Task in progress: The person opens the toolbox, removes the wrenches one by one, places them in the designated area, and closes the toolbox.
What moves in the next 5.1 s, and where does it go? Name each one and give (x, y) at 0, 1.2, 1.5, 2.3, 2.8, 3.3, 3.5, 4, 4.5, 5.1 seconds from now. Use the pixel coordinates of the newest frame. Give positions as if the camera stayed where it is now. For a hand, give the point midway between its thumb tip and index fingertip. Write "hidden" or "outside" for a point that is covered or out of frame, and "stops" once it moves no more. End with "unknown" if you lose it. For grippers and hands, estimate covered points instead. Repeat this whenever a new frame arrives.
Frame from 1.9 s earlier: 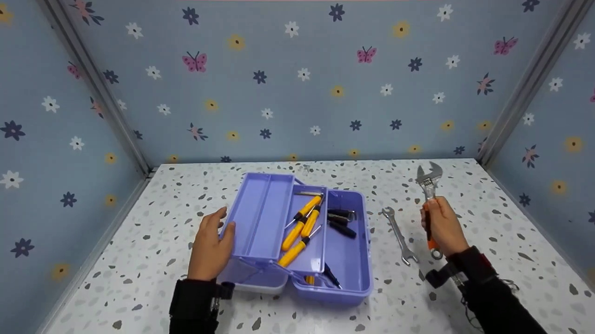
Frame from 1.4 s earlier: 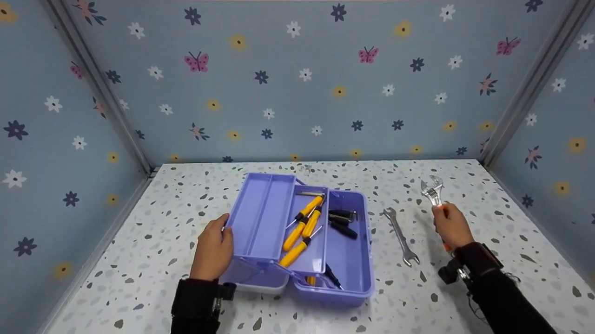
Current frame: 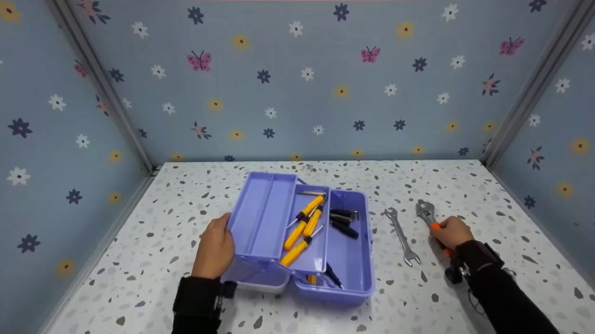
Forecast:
left hand: (223, 216) (223, 216) (223, 216) (222, 215) (208, 226) (230, 245) (227, 245) (228, 238) (225, 228) (233, 204)
right hand: (427, 229) (400, 201) (374, 203) (356, 224) stops

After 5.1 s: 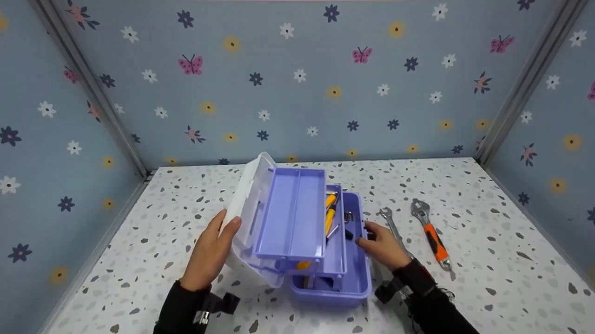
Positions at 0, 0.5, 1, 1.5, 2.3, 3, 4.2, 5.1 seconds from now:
purple toolbox with white lid: (302, 234) (314, 232) (323, 230) (327, 233) (330, 236) stops
left hand: (226, 208) (258, 210) (308, 220) (346, 241) (360, 255) stops
right hand: (349, 227) (350, 225) (353, 222) (354, 222) (356, 221) (352, 234) (369, 230) (363, 222)

